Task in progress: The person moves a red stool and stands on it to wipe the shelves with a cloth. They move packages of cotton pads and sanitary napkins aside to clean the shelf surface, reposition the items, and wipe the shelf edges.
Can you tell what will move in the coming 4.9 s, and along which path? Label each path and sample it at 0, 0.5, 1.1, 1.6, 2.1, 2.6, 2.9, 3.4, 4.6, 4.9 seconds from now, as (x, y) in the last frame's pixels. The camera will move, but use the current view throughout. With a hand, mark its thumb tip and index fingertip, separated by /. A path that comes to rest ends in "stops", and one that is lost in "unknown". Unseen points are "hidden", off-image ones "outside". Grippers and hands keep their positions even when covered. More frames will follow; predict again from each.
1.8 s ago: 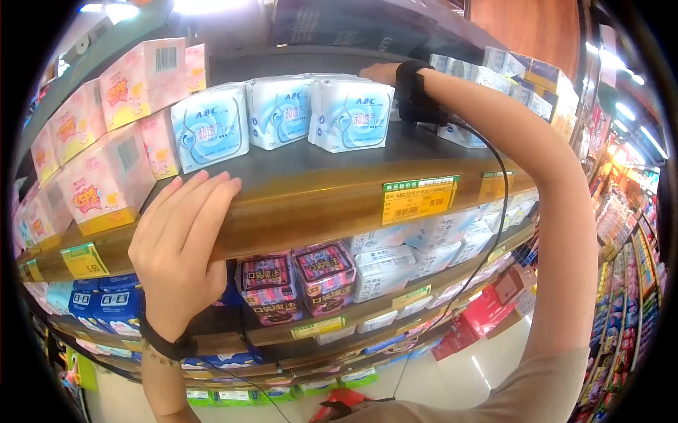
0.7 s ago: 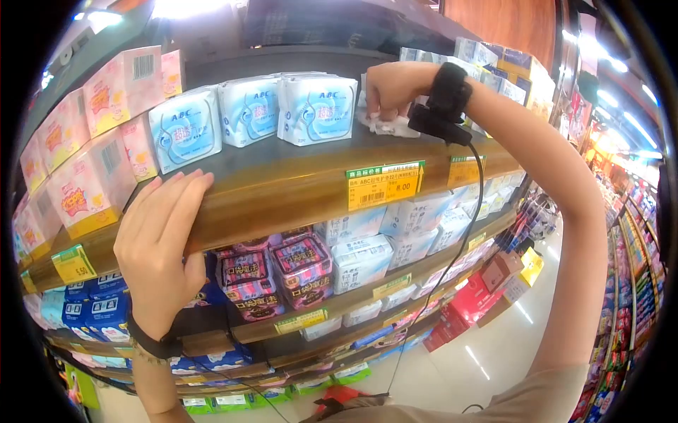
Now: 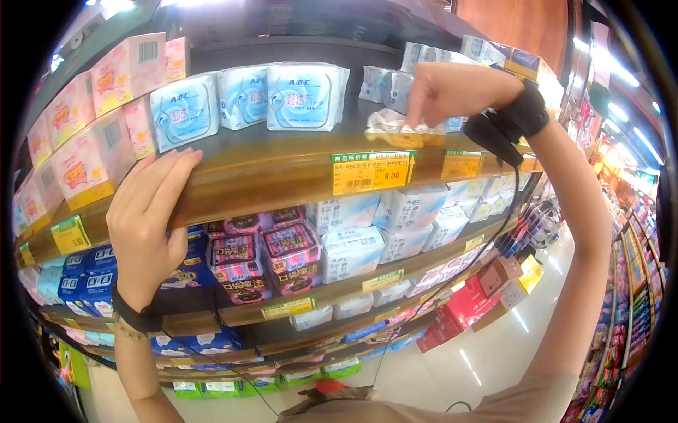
crumpled white cloth: (396, 124) (416, 126) (436, 126) (441, 127) stops
light blue ABC sanitary pad pack: (305, 97) (305, 97) (305, 97) (309, 94) (375, 96) (402, 102) stops
light blue ABC sanitary pad pack: hidden hidden hidden hidden (320, 80) (321, 80) (316, 81) (324, 82) (337, 83) (337, 83)
left hand: (162, 205)/(192, 151) (157, 210)/(195, 144) (308, 102)/(311, 38) (283, 123)/(319, 65) (352, 120)/(378, 88) (314, 85)/(300, 42) (314, 85)/(284, 55) (332, 83)/(300, 60) (391, 103)/(367, 53) (347, 106)/(313, 67)
right hand: (427, 123)/(405, 122) (452, 127)/(436, 123) (466, 130)/(451, 125) (469, 131)/(454, 126) (467, 130)/(452, 126) stops

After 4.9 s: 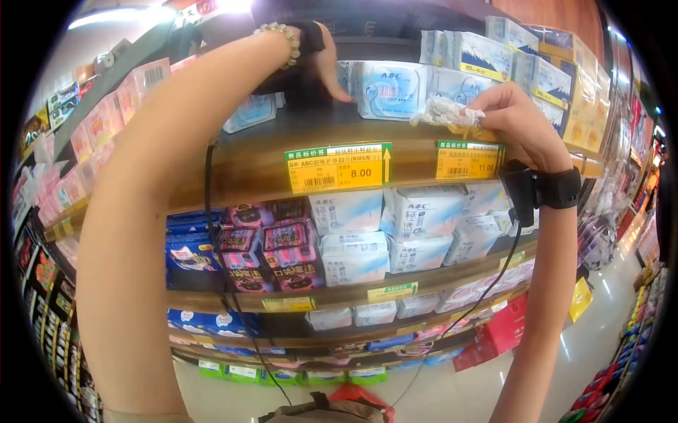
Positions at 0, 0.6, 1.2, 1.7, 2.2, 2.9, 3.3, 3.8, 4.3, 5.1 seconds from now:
crumpled white cloth: (449, 114) (452, 113) (312, 87) (297, 117) (301, 109) (319, 100) (327, 96) (310, 109) (277, 127) (192, 149)
left hand: (344, 102)/(321, 68) (301, 94)/(283, 70) (180, 239)/(161, 157) (206, 255)/(179, 179) (211, 250)/(192, 186) (212, 232)/(204, 187) (212, 239)/(197, 183) (208, 234)/(193, 175) (209, 229)/(198, 175) (214, 233)/(183, 174)
right hand: (475, 115)/(461, 111) (482, 117)/(468, 111) (330, 54)/(314, 51) (299, 120)/(282, 113) (288, 111)/(294, 106) (306, 92)/(304, 89) (302, 94)/(310, 90) (294, 110)/(296, 107) (272, 134)/(266, 129) (178, 159)/(185, 153)

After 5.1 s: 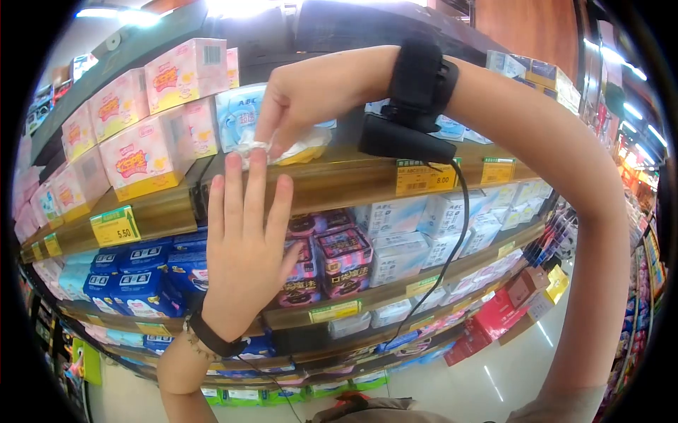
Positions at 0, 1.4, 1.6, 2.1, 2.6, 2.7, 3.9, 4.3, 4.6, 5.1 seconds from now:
crumpled white cloth: (284, 146) (336, 129) (365, 130) (405, 131) hidden hidden (407, 134) stops
light blue ABC sanitary pad pack: (309, 105) (309, 105) (309, 105) (309, 105) (324, 102) (324, 102) (372, 105) (362, 101) (369, 103) (370, 104)
left hand: (290, 242)/(281, 172) (288, 258)/(281, 171) (299, 265)/(284, 166) (342, 97)/(349, 76) (315, 82)/(330, 68) (312, 84)/(328, 70) (382, 117)/(341, 90) (375, 113)/(356, 95) (381, 115)/(359, 86) (387, 112)/(363, 87)
right hand: (272, 154)/(265, 150) (329, 126)/(313, 123) (367, 129)/(349, 125) (427, 132)/(412, 127) (411, 131)/(401, 126) (406, 128)/(396, 124) (429, 130)/(415, 132) stops

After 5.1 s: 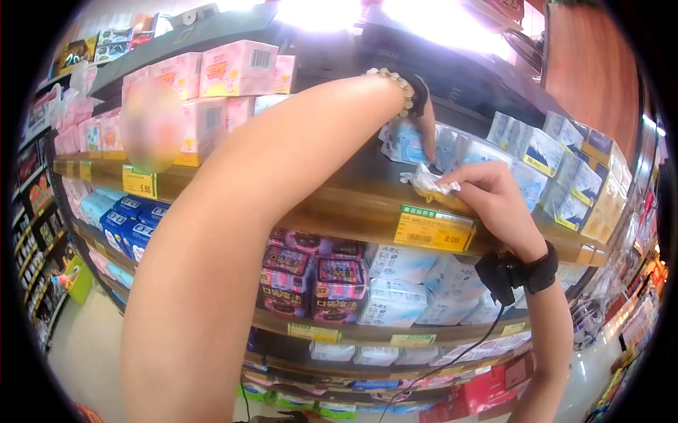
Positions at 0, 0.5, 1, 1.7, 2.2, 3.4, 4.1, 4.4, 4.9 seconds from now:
light blue ABC sanitary pad pack: (487, 155) (487, 155) (471, 158) stops
light blue ABC sanitary pad pack: (407, 142) (416, 141) (416, 141) (416, 141) (416, 141) (419, 143) (381, 137) (405, 141) (408, 140)
left hand: (425, 154)/(410, 124) (468, 154)/(464, 123) (478, 166)/(465, 137) (487, 161)/(453, 126) (419, 113)/(391, 101) (430, 115)/(413, 108) (401, 116)/(409, 111) (416, 117)/(400, 111) (419, 106)/(410, 102)

